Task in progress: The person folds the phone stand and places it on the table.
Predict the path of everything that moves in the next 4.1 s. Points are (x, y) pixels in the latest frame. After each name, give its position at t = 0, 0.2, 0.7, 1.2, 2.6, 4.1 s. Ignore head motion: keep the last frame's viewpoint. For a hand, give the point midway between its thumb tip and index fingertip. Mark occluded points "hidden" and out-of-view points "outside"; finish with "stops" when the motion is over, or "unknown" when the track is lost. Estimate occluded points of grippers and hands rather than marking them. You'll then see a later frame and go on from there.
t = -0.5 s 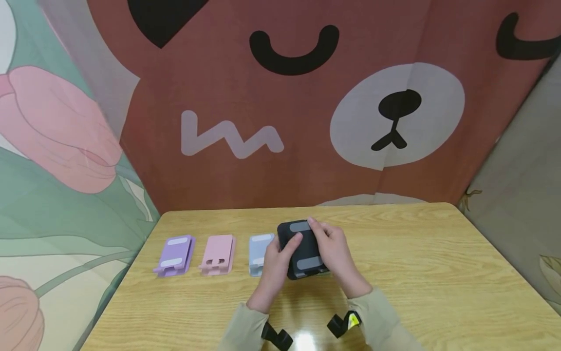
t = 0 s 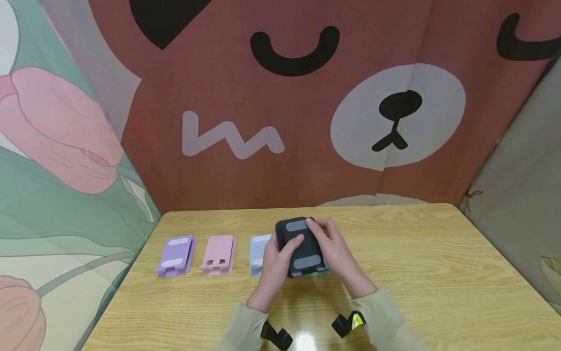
black phone stand: (301, 248) (299, 248) (299, 249) (298, 251) (333, 239) hidden
right hand: (311, 222) (307, 229) (305, 232) (305, 236) (342, 225) unknown

